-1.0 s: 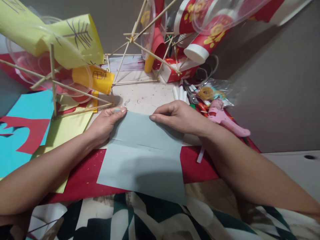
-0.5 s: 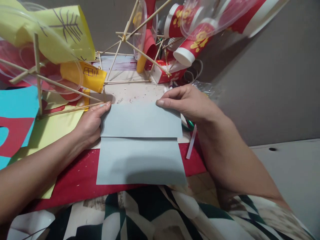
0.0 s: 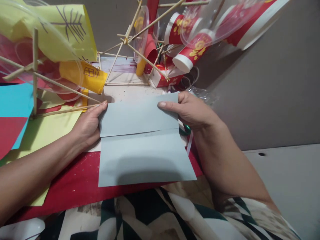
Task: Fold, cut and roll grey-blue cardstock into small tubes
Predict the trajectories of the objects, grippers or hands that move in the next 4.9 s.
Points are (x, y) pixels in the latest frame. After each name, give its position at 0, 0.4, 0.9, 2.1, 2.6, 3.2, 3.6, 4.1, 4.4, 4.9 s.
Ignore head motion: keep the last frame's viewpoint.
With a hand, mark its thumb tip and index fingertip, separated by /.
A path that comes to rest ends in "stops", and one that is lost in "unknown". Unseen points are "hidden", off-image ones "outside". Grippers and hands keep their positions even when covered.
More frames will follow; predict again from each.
grey-blue cardstock sheet: (143, 140) (147, 133) (154, 124) (148, 104) (148, 97) (154, 103) (163, 97) (147, 83) (143, 73) (147, 71)
left hand: (110, 102)/(110, 108) (114, 106)/(117, 109) (126, 116)/(125, 119) (117, 108)/(118, 106) (111, 101)/(114, 98) (107, 97)/(110, 89) (117, 121)/(112, 87) (105, 98)/(105, 106) (100, 92)/(100, 99) (98, 97)/(99, 105)
right hand: (157, 106)/(163, 112) (159, 100)/(164, 103) (189, 74)/(188, 92) (183, 83)/(182, 79) (208, 92)/(208, 49) (178, 88)/(176, 89) (188, 82)/(182, 84) (176, 103)/(170, 117) (182, 88)/(183, 54) (183, 98)/(184, 97)

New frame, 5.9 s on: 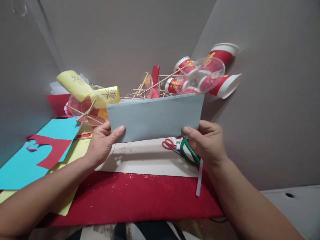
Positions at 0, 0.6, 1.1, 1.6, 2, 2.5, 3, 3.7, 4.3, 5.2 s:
grey-blue cardstock sheet: (156, 118) (150, 125) (151, 125) (157, 112) (141, 126) (141, 123) (139, 126) (149, 121) (152, 121) (147, 138)
left hand: (125, 126)/(126, 121) (127, 130)/(126, 127) (133, 136)/(131, 136) (135, 136)/(138, 136) (141, 144)/(141, 152) (135, 139)/(135, 149) (143, 144)/(141, 159) (122, 129)/(122, 150) (110, 113)/(112, 104) (126, 129)/(128, 126)
right hand: (180, 129)/(181, 131) (175, 125)/(174, 118) (175, 124)/(173, 120) (182, 119)/(180, 117) (167, 129)/(164, 130) (165, 138)/(159, 139) (153, 149)/(153, 159) (159, 148)/(158, 159) (161, 143)/(163, 151) (169, 130)/(167, 130)

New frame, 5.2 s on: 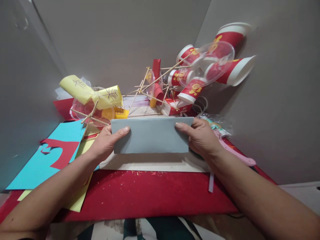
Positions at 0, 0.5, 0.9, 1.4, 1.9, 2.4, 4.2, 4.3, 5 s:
grey-blue cardstock sheet: (152, 135) (151, 137) (150, 124) (163, 124) (151, 157) (154, 146) hidden (152, 153) (153, 158)
left hand: (130, 128)/(132, 125) (128, 125)/(129, 126) (130, 144)/(141, 135) (149, 167)/(162, 148) (148, 142)/(148, 151) (150, 151)/(149, 154) (137, 136)/(144, 144) (134, 131)/(144, 140) (141, 147)/(146, 140)
right hand: (174, 125)/(173, 126) (175, 122)/(173, 128) (192, 118)/(170, 138) (167, 131)/(166, 140) (158, 152)/(159, 158) (168, 128)/(169, 139) unknown

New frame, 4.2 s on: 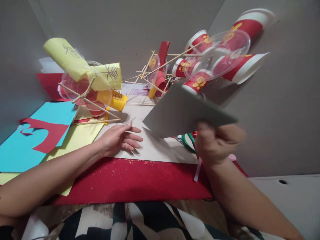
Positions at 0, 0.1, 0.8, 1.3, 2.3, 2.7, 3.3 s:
grey-blue cardstock sheet: hidden (148, 142) (147, 147) (143, 150) (160, 109) (154, 109) (144, 101)
left hand: (133, 124)/(139, 133) (130, 118)/(140, 128) (136, 136)/(142, 129) (135, 137)/(141, 132) (143, 134)/(145, 123) (132, 119)/(134, 118) (128, 118)/(126, 113)

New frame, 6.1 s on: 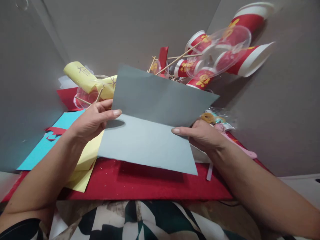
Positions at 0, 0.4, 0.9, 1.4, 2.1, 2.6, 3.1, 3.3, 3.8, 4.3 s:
grey-blue cardstock sheet: (153, 122) (146, 110) (142, 108) (141, 119) (139, 111) (141, 112) (147, 135) (151, 140) (153, 140) (155, 156)
left hand: (122, 110)/(121, 107) (123, 102)/(121, 105) (111, 95)/(114, 100) (101, 94)/(103, 98) (94, 92)/(97, 92) (93, 90)/(100, 94) (115, 103)/(122, 107) (124, 107)/(128, 113) (132, 123)/(130, 118) (129, 121)/(123, 124)
right hand: (170, 131)/(171, 124) (178, 117)/(186, 90) (178, 121)/(179, 105) (178, 143)/(172, 141) (174, 135)/(170, 121) (191, 112)/(187, 97) (198, 105)/(192, 96) (175, 119)/(175, 116) (174, 127)/(174, 119) (178, 129)/(182, 130)

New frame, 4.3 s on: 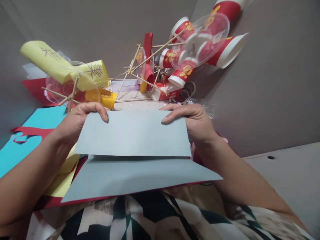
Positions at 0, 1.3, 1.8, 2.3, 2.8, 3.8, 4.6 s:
grey-blue cardstock sheet: (138, 152) (134, 148) (133, 148) (143, 147) (139, 132) (144, 161) (146, 159)
left hand: (110, 117)/(104, 120) (105, 130)/(115, 131) (104, 132)/(118, 134) (115, 119)/(117, 112) (116, 112)/(113, 119) (119, 127)/(120, 122) (131, 137)/(135, 135)
right hand: (161, 122)/(165, 122) (160, 125)/(151, 130) (163, 128)/(147, 130) (157, 119)/(154, 110) (157, 117)/(158, 118) (165, 127)/(162, 123) (151, 142)/(167, 143)

